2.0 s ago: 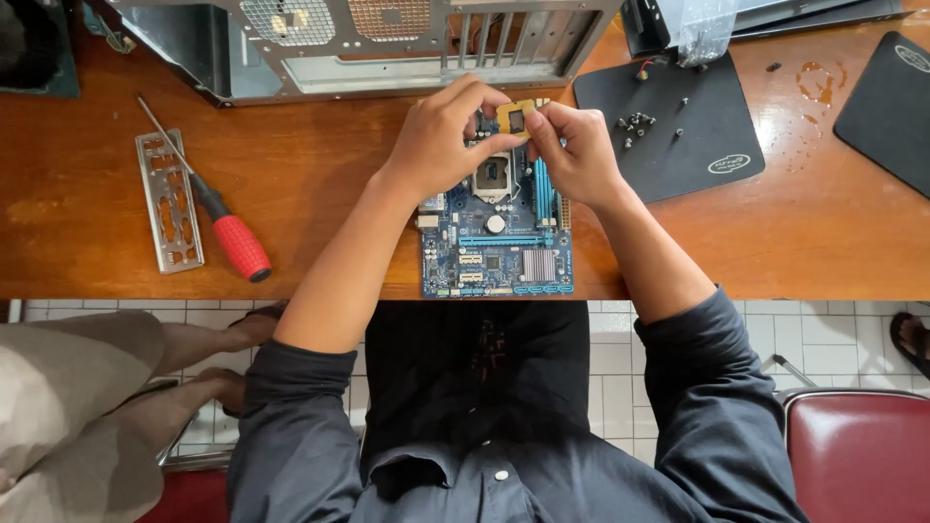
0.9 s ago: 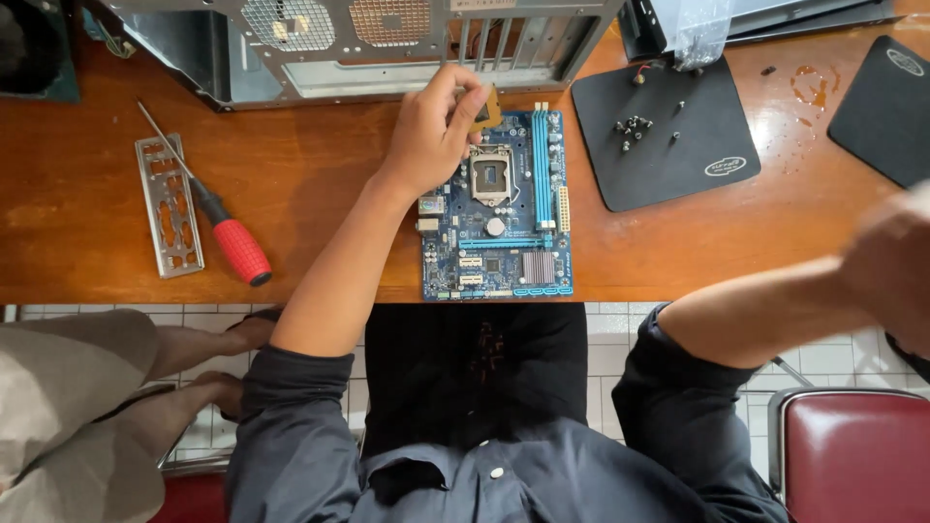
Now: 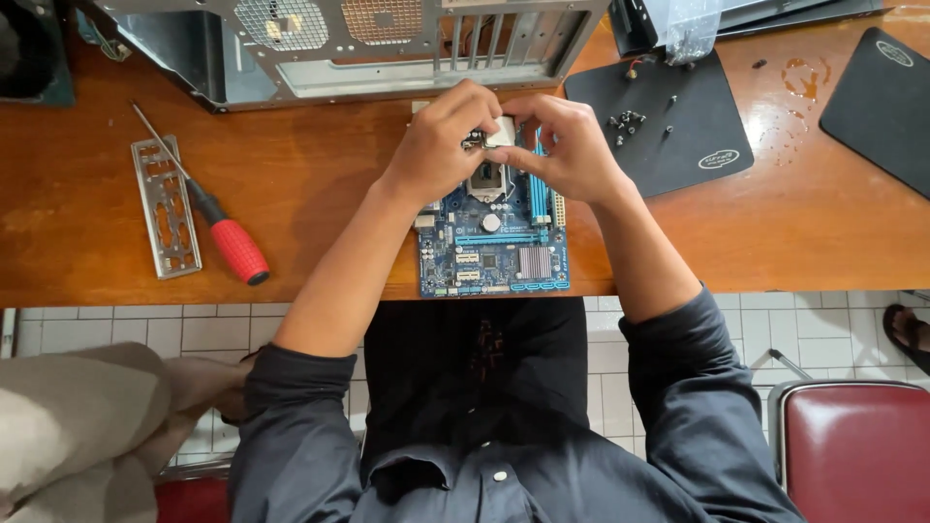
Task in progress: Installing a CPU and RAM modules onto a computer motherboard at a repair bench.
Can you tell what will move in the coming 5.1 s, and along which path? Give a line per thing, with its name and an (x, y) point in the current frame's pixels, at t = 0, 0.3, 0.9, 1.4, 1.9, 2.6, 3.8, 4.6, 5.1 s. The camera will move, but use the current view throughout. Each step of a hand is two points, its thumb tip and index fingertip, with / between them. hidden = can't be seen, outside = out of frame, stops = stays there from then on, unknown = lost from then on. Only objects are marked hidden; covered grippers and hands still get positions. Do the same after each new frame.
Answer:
square CPU chip: (500, 134) (512, 124) (487, 103) (488, 107) (483, 108) (480, 96) (468, 77) (506, 118) (506, 131)
metal CPU socket load plate: (487, 179) (487, 179) (487, 179) (487, 179) (487, 179) (487, 179) (490, 115) hidden hidden
thin metal socket lever: (506, 175) (506, 175) (506, 175) (506, 175) (508, 174) (515, 100) stops
left hand: (489, 138)/(486, 135) (481, 106)/(482, 69) (489, 100)/(482, 109) (490, 101)/(480, 117) (485, 104)/(475, 118) (480, 94)/(477, 100) (467, 74)/(467, 78) (506, 110)/(505, 115) (512, 124)/(505, 119)
right hand: (491, 159)/(501, 117) (498, 157)/(519, 105) (529, 201)/(512, 145) (538, 232)/(512, 183) (541, 220)/(518, 183) (521, 205)/(512, 178) (509, 144)/(509, 90) (495, 156)/(511, 94) (502, 149)/(508, 108)

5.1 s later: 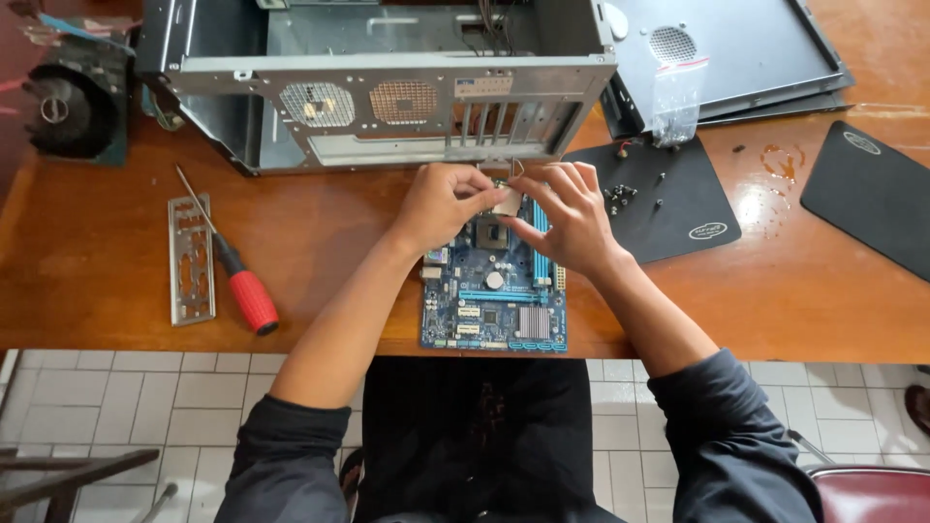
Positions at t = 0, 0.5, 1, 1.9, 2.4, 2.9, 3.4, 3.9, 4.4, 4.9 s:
square CPU chip: (506, 200) (502, 199) (509, 196) (495, 226) stops
left hand: (512, 195)/(505, 190) (495, 157)/(525, 180) (465, 137)/(488, 153) (469, 166)/(459, 169) (472, 175)/(462, 172) (475, 178)/(464, 174) stops
right hand: (502, 216)/(508, 181) (500, 217)/(507, 186) (503, 215)/(510, 180) (494, 248)/(496, 214) (494, 250)/(494, 216) stops

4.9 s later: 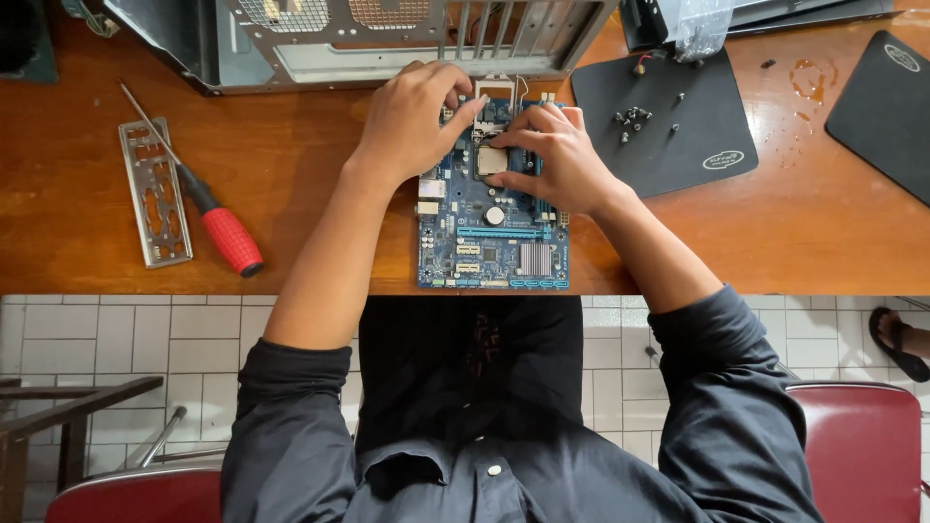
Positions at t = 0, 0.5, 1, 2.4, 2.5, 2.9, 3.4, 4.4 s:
left hand: (479, 103)/(466, 97) (481, 104)/(466, 97) (478, 105)/(465, 97) (472, 152)/(459, 84) (471, 152)/(457, 85) (469, 151)/(455, 92) (474, 147)/(457, 94) (469, 156)/(458, 78)
right hand: (491, 183)/(491, 146) (491, 184)/(491, 146) (510, 165)/(509, 122) (525, 162)/(508, 109) (514, 176)/(500, 110) (511, 218)/(511, 139) (592, 109)/(582, 91) (506, 243)/(476, 165)

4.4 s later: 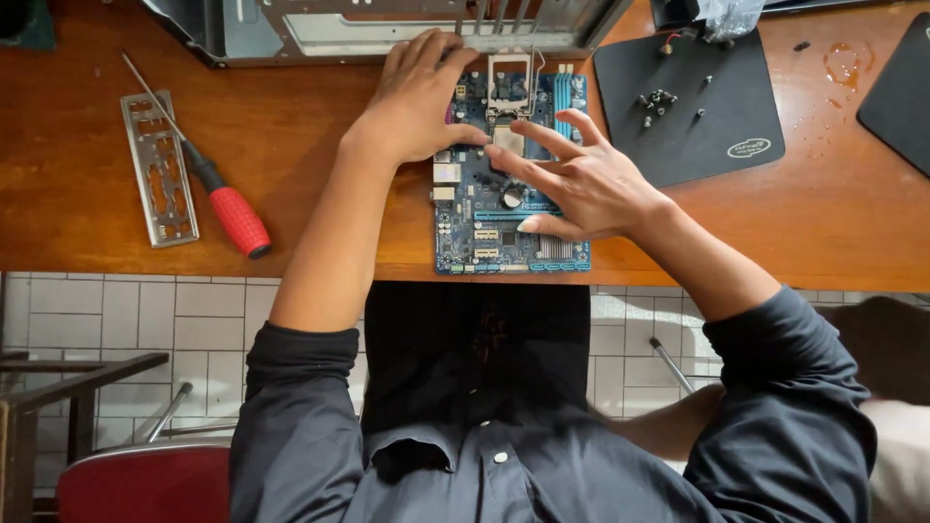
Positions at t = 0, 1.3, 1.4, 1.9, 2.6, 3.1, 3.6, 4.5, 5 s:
metal CPU socket load plate: (509, 81) (509, 81) (509, 81) (509, 81) (508, 73) (504, 78) (509, 78) (505, 134) (505, 134)
left hand: (485, 137)/(476, 52) (482, 79)/(468, 47) (480, 92)/(463, 45) (475, 103)/(463, 47) (481, 70)/(467, 71) (478, 61)/(470, 61) (489, 68)/(476, 64) (474, 76)/(469, 55) (497, 70)/(488, 33)
right hand: (523, 228)/(494, 146) (518, 149)/(491, 105) (516, 152)/(488, 110) (540, 125)/(509, 121) (569, 70)/(594, 101) (556, 50)/(561, 58) (550, 67)/(555, 48) (534, 89)/(540, 79) (573, 45)/(571, 29)

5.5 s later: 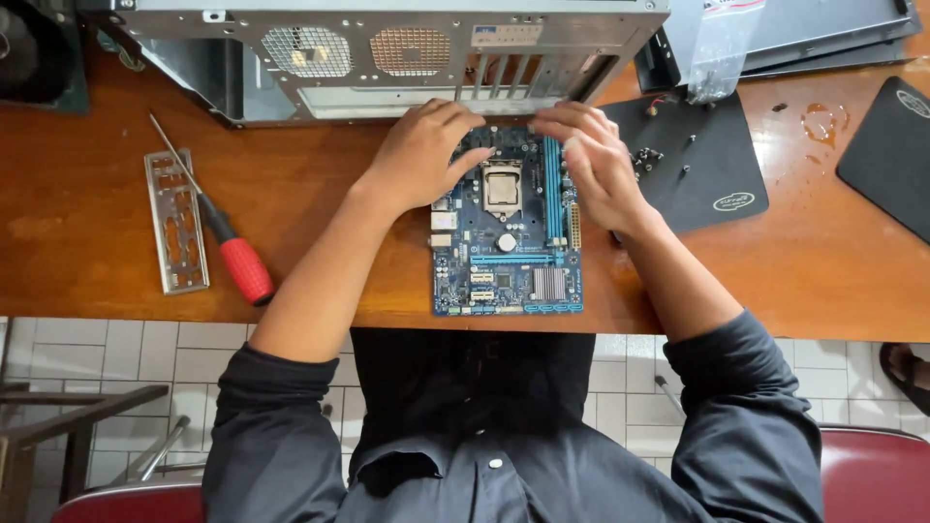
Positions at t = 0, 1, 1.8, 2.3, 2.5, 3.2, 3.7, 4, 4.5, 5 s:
thin metal socket lever: (527, 141) (525, 158) (521, 153) (523, 155) (525, 161) (523, 185) (522, 192) stops
left hand: (487, 154)/(481, 122) (493, 158)/(478, 126) (511, 174)/(481, 108) (499, 216)/(498, 130) stops
right hand: (571, 144)/(534, 128) (565, 175)/(517, 172) (553, 159)/(525, 140) (551, 149)/(532, 141) (530, 159)/(555, 112) (525, 191)/(549, 116) (519, 202)/(552, 119) (520, 204)/(559, 120) (519, 210)/(548, 117) (519, 213)/(537, 114)

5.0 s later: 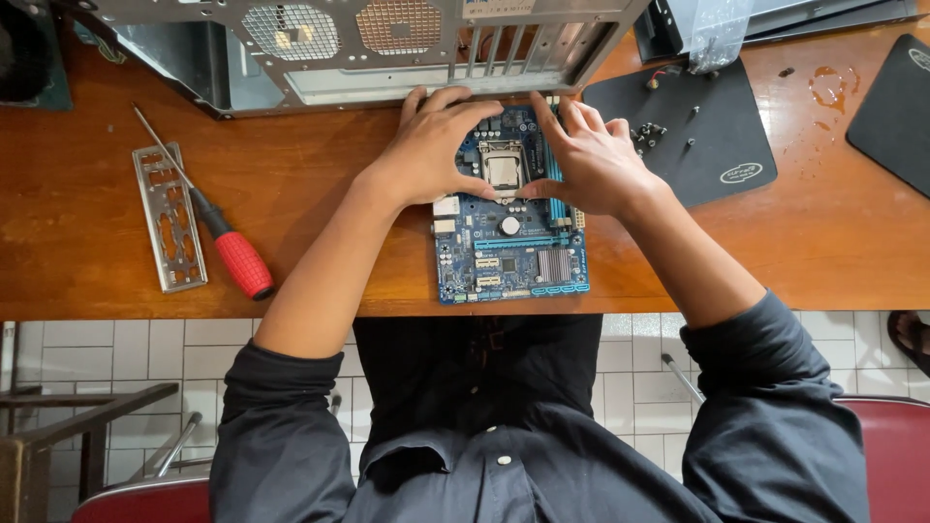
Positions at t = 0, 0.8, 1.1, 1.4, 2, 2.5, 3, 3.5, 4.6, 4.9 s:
right hand: (519, 194)/(534, 90) (518, 195)/(524, 87) (516, 196)/(522, 83) (517, 198)/(520, 76) (515, 201)/(520, 72) (522, 179)/(553, 86) (522, 179)/(562, 89) (523, 188)/(560, 95) (505, 256)/(523, 198) (503, 259)/(521, 202)

